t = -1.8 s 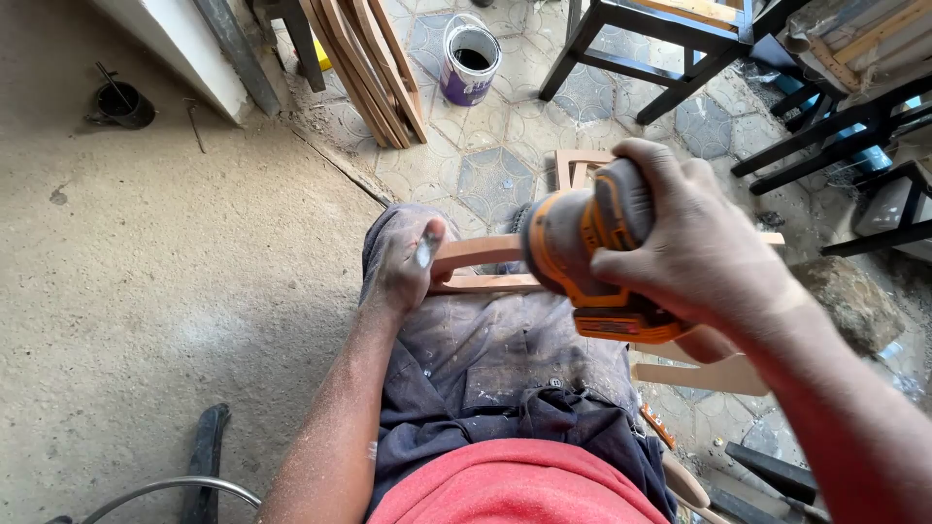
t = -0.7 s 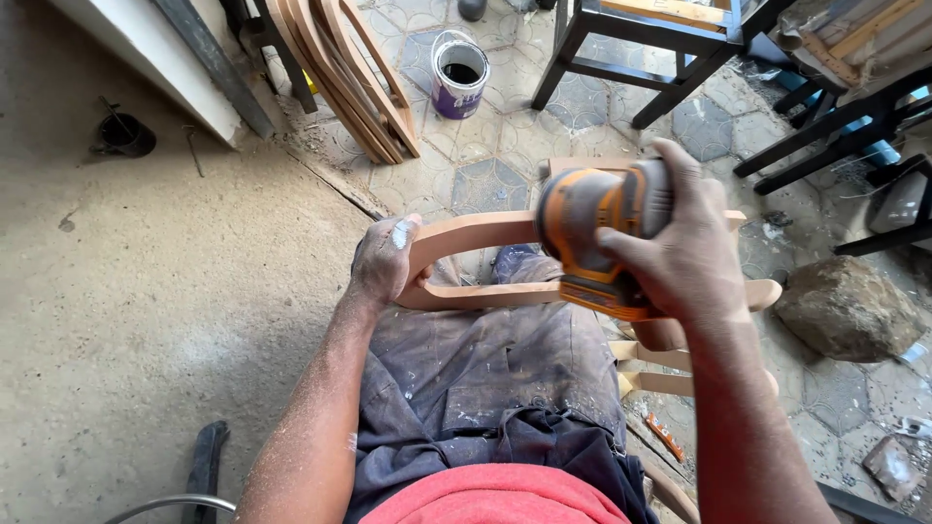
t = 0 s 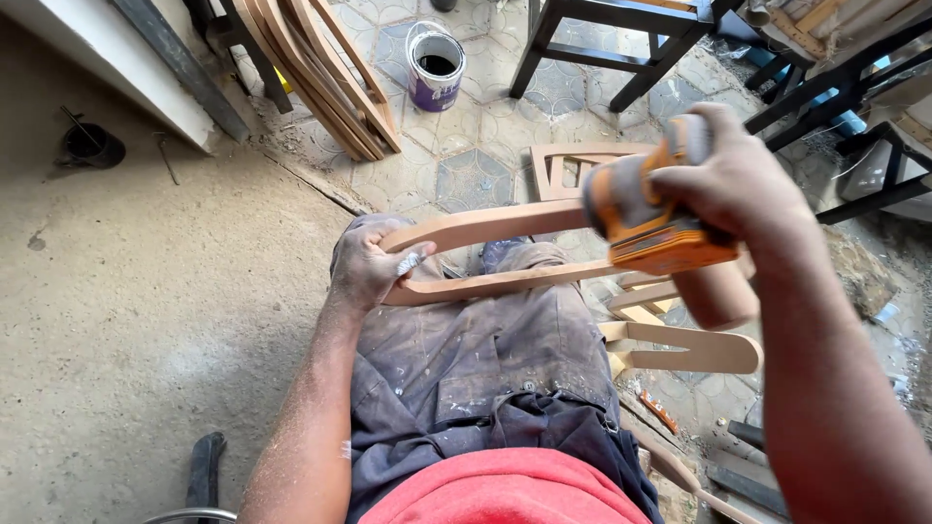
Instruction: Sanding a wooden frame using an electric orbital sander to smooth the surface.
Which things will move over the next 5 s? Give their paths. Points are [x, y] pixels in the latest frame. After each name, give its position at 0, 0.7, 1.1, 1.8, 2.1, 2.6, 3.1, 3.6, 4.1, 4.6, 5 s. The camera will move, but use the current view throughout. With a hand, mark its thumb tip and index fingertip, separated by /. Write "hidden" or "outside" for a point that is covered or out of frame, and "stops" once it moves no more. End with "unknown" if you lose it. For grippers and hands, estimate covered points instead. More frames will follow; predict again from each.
orange and gray orbital sander: [655, 204] [502, 215] [626, 220] [525, 292] [511, 288] [642, 266] [582, 291] [646, 278] [626, 287] [600, 311] [597, 271]
curved wooden frame: [502, 250] [448, 275] [489, 271] [440, 318] [438, 310] [493, 290] [469, 292] [500, 278] [516, 285] [492, 275] [496, 274]
left hand: [431, 250]/[413, 259] [444, 283]/[420, 281] [441, 284]/[411, 285] [446, 348]/[431, 289] [448, 334]/[432, 292] [453, 320]/[450, 302] [470, 313]/[471, 303] [480, 283]/[493, 268] [483, 317]/[484, 334] [465, 309]/[472, 325] [465, 305]/[471, 330]
right hand: [665, 186]/[696, 114] [498, 209]/[490, 97] [633, 204]/[643, 121] [546, 284]/[499, 181] [529, 303]/[486, 177] [650, 267]/[683, 169] [608, 313]/[608, 168] [666, 289]/[720, 201] [656, 285]/[671, 219] [626, 320]/[629, 222] [617, 261]/[631, 201]

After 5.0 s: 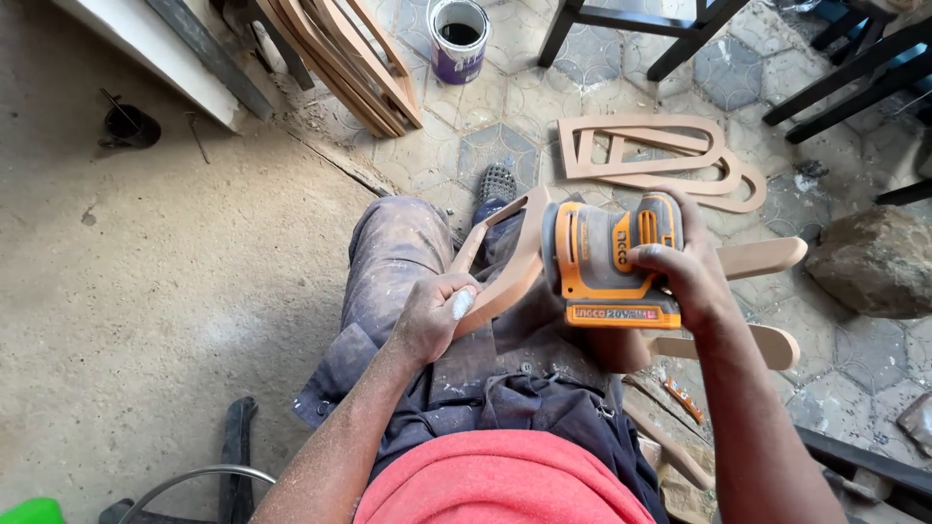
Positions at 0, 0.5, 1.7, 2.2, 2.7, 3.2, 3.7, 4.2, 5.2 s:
orange and gray orbital sander: [612, 259] [622, 260] [598, 279] [626, 261] [613, 282] [589, 314] [638, 282] [626, 259] [595, 295]
left hand: [473, 290]/[478, 315] [485, 304]/[492, 328] [498, 330]/[501, 339] [488, 314]/[498, 336] [482, 303]/[495, 323] [475, 288]/[486, 308] [499, 326]/[499, 302] [486, 346]/[493, 329] [490, 342]/[493, 323]
right hand: [632, 249]/[654, 185] [635, 259]/[652, 174] [606, 279]/[566, 204] [641, 257]/[644, 186] [618, 296]/[642, 190] [590, 321]/[590, 230] [654, 284]/[678, 199] [645, 259]/[662, 176] [603, 317]/[613, 199]

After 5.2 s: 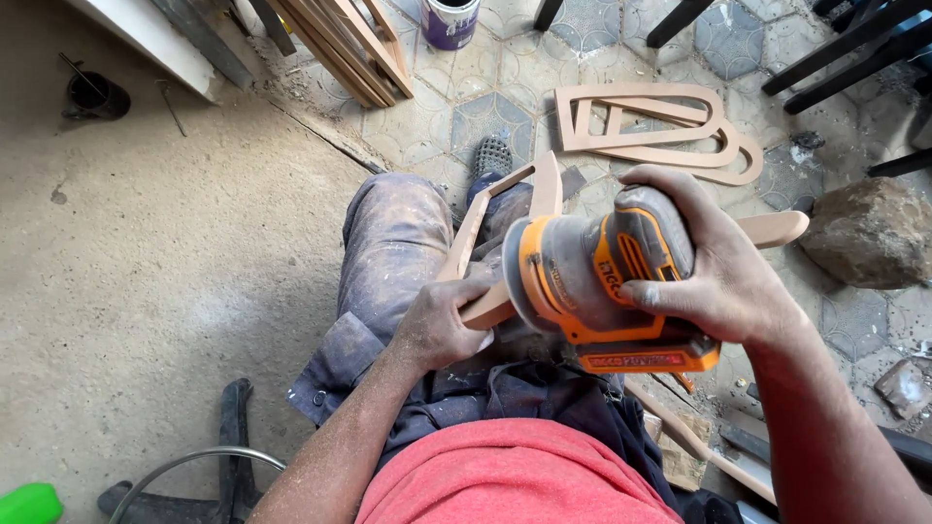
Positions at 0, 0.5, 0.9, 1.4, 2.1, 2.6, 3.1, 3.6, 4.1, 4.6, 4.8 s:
orange and gray orbital sander: [600, 279] [618, 211] [597, 261] [571, 220] [607, 207] [627, 225] [632, 287] [622, 266] [605, 263] [671, 262] [683, 259]
curved wooden frame: [495, 240] [511, 244] [484, 240] [459, 226] [477, 251] [500, 251] [507, 240] [505, 248] [493, 248] [506, 249] [508, 245]
left hand: [489, 327]/[492, 307] [482, 328]/[487, 313] [479, 326]/[496, 296] [434, 313]/[441, 295] [447, 330]/[465, 288] [460, 345]/[475, 313] [466, 329]/[482, 300] [481, 343]/[491, 310] [482, 345]/[492, 310] [487, 336]/[492, 314] [488, 330]/[496, 307]
right hand: [610, 302]/[620, 177] [636, 202]/[646, 131] [621, 279]/[635, 160] [588, 213]/[611, 128] [634, 209]/[637, 116] [652, 226]/[647, 134] [653, 293]/[657, 186] [647, 273]/[661, 167] [632, 279]/[655, 159] [683, 283]/[733, 170] [692, 276]/[751, 167]

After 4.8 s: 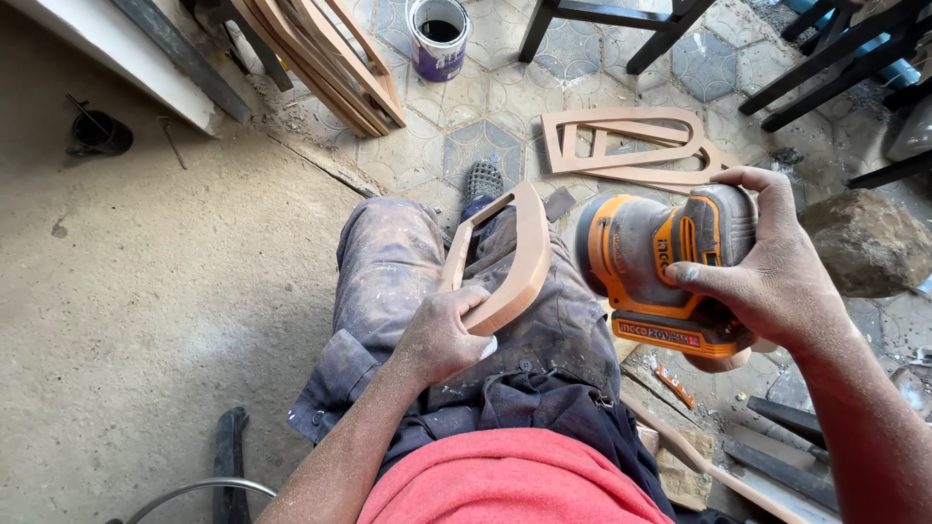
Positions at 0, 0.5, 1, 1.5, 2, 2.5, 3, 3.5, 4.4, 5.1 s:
orange and gray orbital sander: [666, 265] [670, 266] [661, 268] [665, 270] [659, 268] [656, 266] [650, 279] [651, 278] [646, 280] [603, 260]
left hand: [482, 341]/[490, 318] [487, 332]/[493, 311] [490, 334]/[495, 315] [492, 333]/[496, 312] [493, 333]/[497, 311] [496, 333]/[496, 312] [495, 335]/[498, 313] [494, 334]/[495, 308] [491, 337]/[493, 311] [488, 340]/[498, 299]
right hand: [675, 281]/[724, 176] [672, 279]/[727, 181] [667, 287]/[714, 190] [670, 288]/[717, 188] [668, 288]/[714, 191] [664, 287]/[710, 188] [659, 292]/[704, 194] [663, 291]/[707, 192] [665, 285]/[699, 204] [631, 265]/[633, 165]

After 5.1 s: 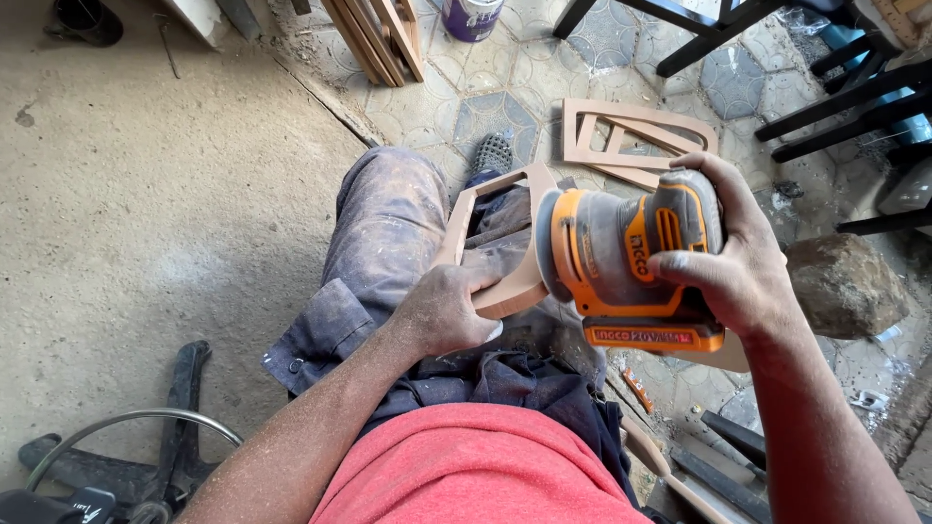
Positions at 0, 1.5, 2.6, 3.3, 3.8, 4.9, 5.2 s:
orange and gray orbital sander: [629, 259] [674, 261] [609, 275] [594, 280] [596, 275] [610, 298] [623, 305]
curved wooden frame: [499, 237] [508, 233] [509, 229] [514, 229] [520, 233] [535, 231] [535, 206]
left hand: [491, 323]/[506, 283] [490, 319]/[496, 291] [494, 303]/[501, 281] [515, 269]/[491, 289] [525, 290]/[506, 302] [542, 260]/[506, 282] [524, 242]/[511, 265]
right hand: [660, 270]/[679, 164] [687, 268]/[748, 193] [614, 272]/[640, 206] [592, 284]/[626, 209] [591, 278]/[626, 208] [612, 300]/[644, 232] [628, 309]/[660, 241]

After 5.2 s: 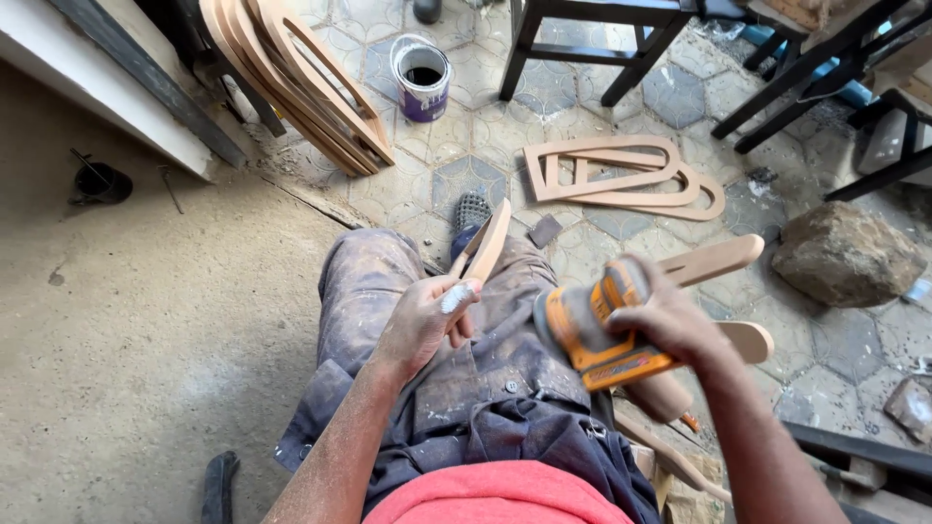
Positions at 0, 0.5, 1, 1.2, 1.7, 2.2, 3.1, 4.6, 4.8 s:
orange and gray orbital sander: [597, 323] [611, 297] [624, 304] [642, 313] [665, 335] [640, 330] [640, 332] [622, 300] [626, 292]
curved wooden frame: [484, 250] [472, 254] [478, 255] [490, 258] [491, 245] [489, 256] [503, 279] [502, 288] [503, 280]
left hand: [480, 284]/[476, 308] [479, 314]/[475, 302] [480, 336]/[485, 307] [485, 337]/[478, 328] [481, 313]/[485, 309] [466, 349]/[481, 313] [489, 370]/[497, 337] [482, 341]/[498, 341] [475, 328]/[495, 334]
right hand: [598, 325]/[616, 256] [611, 298]/[648, 225] [636, 314]/[678, 226] [656, 324]/[706, 244] [676, 350]/[744, 254] [651, 347]/[705, 250] [659, 338]/[694, 265] [645, 305]/[653, 219] [647, 296]/[660, 212]

